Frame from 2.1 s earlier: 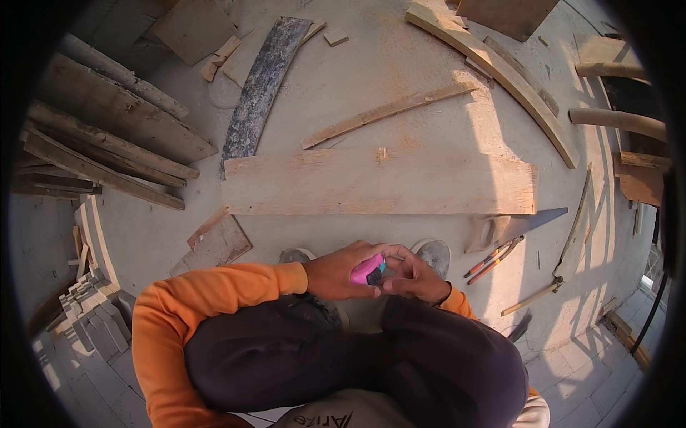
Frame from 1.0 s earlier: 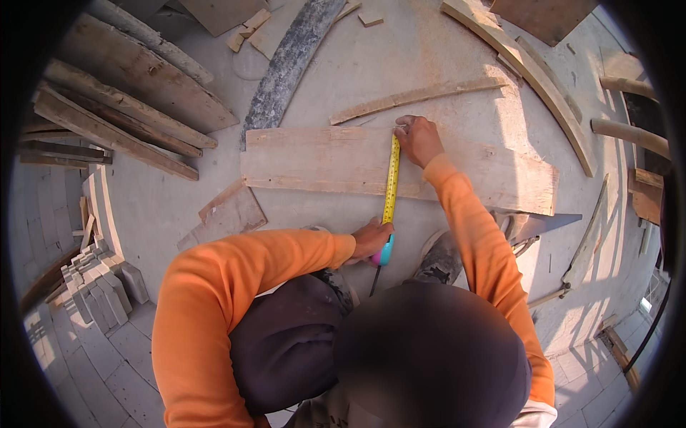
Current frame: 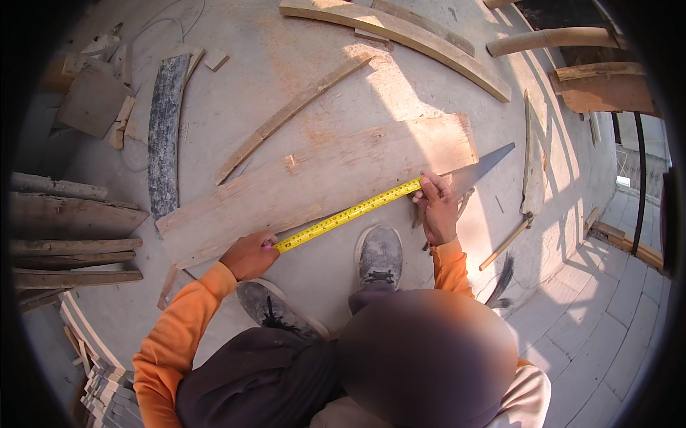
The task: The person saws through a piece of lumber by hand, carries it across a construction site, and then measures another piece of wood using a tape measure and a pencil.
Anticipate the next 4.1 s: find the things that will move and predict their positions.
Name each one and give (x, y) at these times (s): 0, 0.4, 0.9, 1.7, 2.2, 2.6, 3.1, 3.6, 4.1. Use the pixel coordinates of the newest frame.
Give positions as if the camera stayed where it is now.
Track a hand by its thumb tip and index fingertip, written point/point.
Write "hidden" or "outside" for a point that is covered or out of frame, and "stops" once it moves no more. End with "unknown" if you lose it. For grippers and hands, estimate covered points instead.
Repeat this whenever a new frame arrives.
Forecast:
pink and teal tape measure with yellow blade: (269, 246) (263, 275) (260, 276) (164, 282) (224, 247) (235, 243) (236, 236) (235, 226) (269, 177)
wide plywood board: (319, 182) (319, 182) (319, 182) (364, 126) (367, 122) (378, 125) (384, 122) (361, 134) (374, 112)
left hand: (274, 250)/(272, 250) (269, 276)/(270, 276) (262, 279)/(265, 279) (176, 262)/(179, 266) (239, 236)/(237, 233) (251, 231)/(249, 229) (250, 229)/(247, 228) (245, 221)/(241, 221) (272, 176)/(267, 175)
right hand: (423, 179)/(420, 173) (466, 159)/(459, 158) (470, 146)/(466, 144) (527, 174)/(526, 146) (515, 165)/(510, 137) (509, 160)/(497, 137) (508, 155)/(496, 135) (483, 124)/(477, 114) (496, 84)/(492, 81)

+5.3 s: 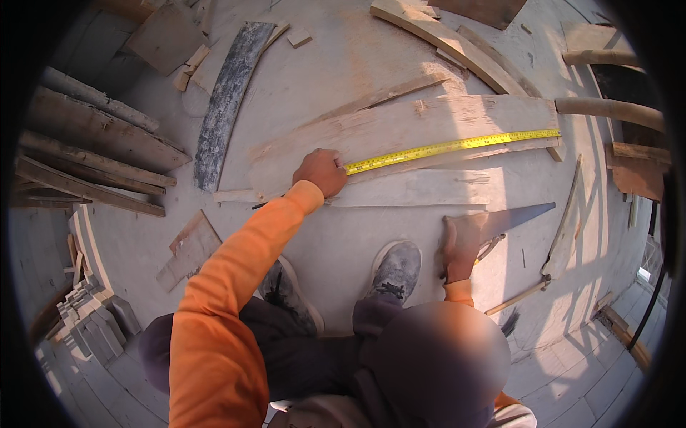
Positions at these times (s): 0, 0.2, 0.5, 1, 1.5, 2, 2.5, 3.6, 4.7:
pink and teal tape measure with yellow blade: (342, 170) (344, 171) (340, 166) (331, 166) (335, 173) (339, 180) (349, 182) (355, 180) (357, 186)
small metal nail: (523, 258) (523, 258) (523, 258) (523, 258) (520, 255) (484, 218) (411, 200) (382, 161) (385, 165)
left hand: (339, 172)/(337, 170) (339, 171)/(337, 168) (337, 166)/(335, 165) (332, 166)/(331, 165) (338, 173)/(333, 171) (340, 181)/(339, 181) (344, 183)/(338, 175) (349, 184)/(341, 177) (346, 188)/(344, 182)
right hand: (450, 226)/(467, 215) (445, 227)/(467, 212) (450, 241)/(472, 223) (494, 252)/(500, 246) (521, 261)/(524, 260) (480, 234)/(480, 225) (412, 206)/(412, 191) (371, 170)/(374, 164) (373, 173)/(375, 169)

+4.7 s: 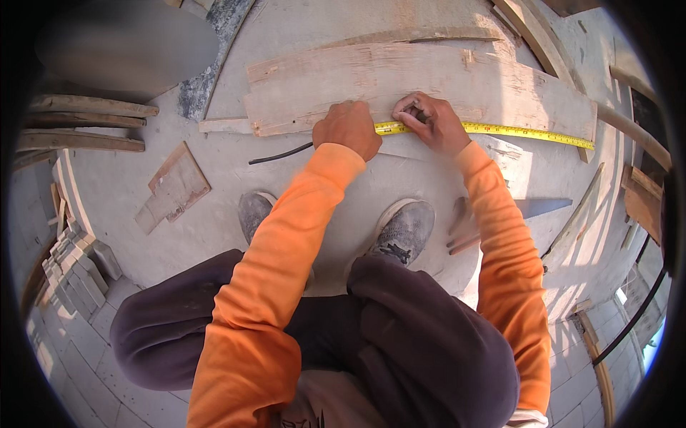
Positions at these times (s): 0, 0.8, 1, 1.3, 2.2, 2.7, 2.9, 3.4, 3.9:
pink and teal tape measure with yellow blade: (376, 128) (384, 137) (383, 136) (383, 136) (381, 136) (363, 133) (362, 102) (343, 73) (350, 76)
small metal nail: (413, 111) (407, 123) (405, 123) (408, 130) (407, 127) (459, 149) (481, 155) (466, 146) (455, 137)
left hand: (363, 130)/(360, 122) (369, 140)/(365, 99) (367, 138)/(364, 100) (369, 141)/(363, 99) (368, 140)/(361, 98) (363, 133)/(363, 124) (363, 103)/(362, 103) (344, 74)/(340, 73) (349, 73)/(349, 74)
right hand: (398, 118)/(400, 113) (401, 126)/(404, 121) (399, 126)/(405, 120) (401, 132)/(404, 128) (399, 130)/(403, 124) (438, 147)/(451, 144) (454, 149)/(468, 147) (438, 143)/(452, 137) (433, 137)/(444, 130)

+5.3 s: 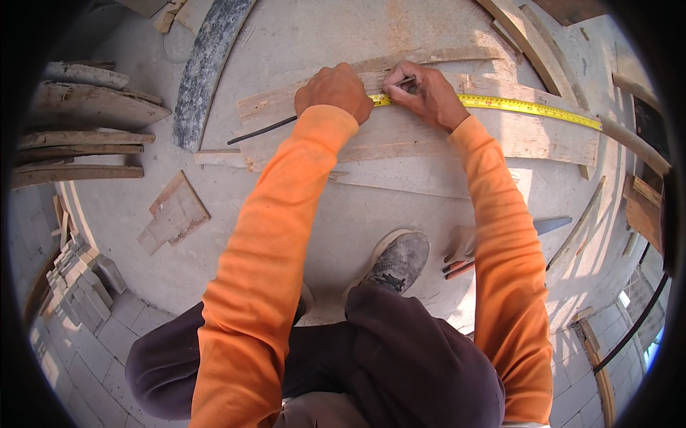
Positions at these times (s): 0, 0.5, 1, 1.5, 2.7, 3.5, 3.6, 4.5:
pink and teal tape measure with yellow blade: (372, 102) (374, 101) (374, 100) (372, 102) (376, 99) (364, 102) (359, 102) (403, 253)
small metal nail: (404, 82) (404, 83) (403, 83) (401, 88) (402, 83) (450, 89) hidden hidden
left hand: (359, 99)/(341, 89) (358, 97)/(340, 87) (357, 98)/(339, 86) (355, 100)/(337, 88) (357, 99)/(345, 92) (353, 101)/(345, 98) (350, 98)/(343, 97) (430, 227)/(411, 210)
right hand: (389, 90)/(390, 88) (387, 88)/(393, 86) (390, 89)/(395, 86) (389, 95)/(396, 92) (390, 84)/(400, 82) (435, 89)/(440, 77) (492, 125)/(498, 106) (458, 213)/(446, 206)

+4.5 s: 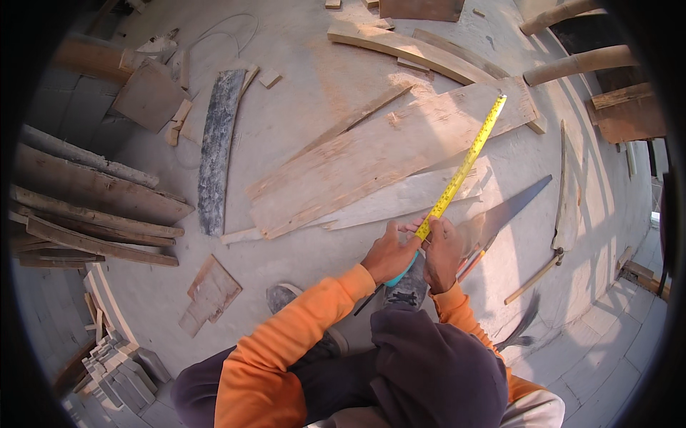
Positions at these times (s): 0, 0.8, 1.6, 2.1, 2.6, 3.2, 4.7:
pink and teal tape measure with yellow blade: (402, 267) (483, 283) hidden hidden (487, 291) stops
wide plywood board: (399, 153) (399, 153) (415, 133) (165, 50) (83, 173) (92, 174) (116, 180)
long timber beam: (445, 61) (445, 61) (445, 61) (445, 61) (447, 65) (434, 78) (403, 48)
left hand: (415, 238)/(399, 234) (450, 250)/(434, 236) (366, 132)/(348, 132) (108, 88)/(114, 102) (30, 219)/(28, 206) (49, 240)/(32, 217) (33, 222)/(46, 195)
right hand: (432, 217)/(421, 217) (477, 273)/(483, 268) (509, 165)/(530, 161) (391, 102)/(391, 81) (470, 92)/(478, 67) (453, 107)/(464, 84) (462, 64)/(480, 51)

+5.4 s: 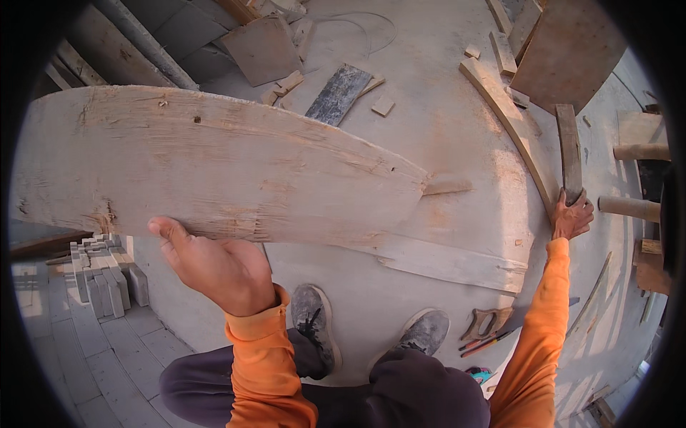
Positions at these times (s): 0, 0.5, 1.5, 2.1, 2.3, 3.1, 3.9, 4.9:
wide plywood board: (220, 166) (269, 190) (362, 185) (383, 203) (401, 203) (410, 201) (428, 190) (409, 170)
short weathered wood block: (569, 152) (482, 184) (431, 132) stops
hand saw with wooden handle: (514, 319) (514, 319) (514, 319) (514, 319) (514, 319) (514, 319) (514, 319) (547, 343)
left hand: (146, 226)/(165, 197) (204, 247)/(216, 223) (310, 223)/(321, 211) (365, 237)/(375, 232) (394, 237)/(405, 234) (415, 196)/(405, 196) (388, 175)/(368, 159) (389, 163)/(381, 136)
right hand: (561, 192)/(580, 187) (477, 226)/(499, 213) (497, 217)/(492, 204) (538, 230)/(534, 216) (552, 229)/(546, 218) (532, 296)/(547, 291) (466, 341)/(471, 338) (509, 358)/(528, 361)

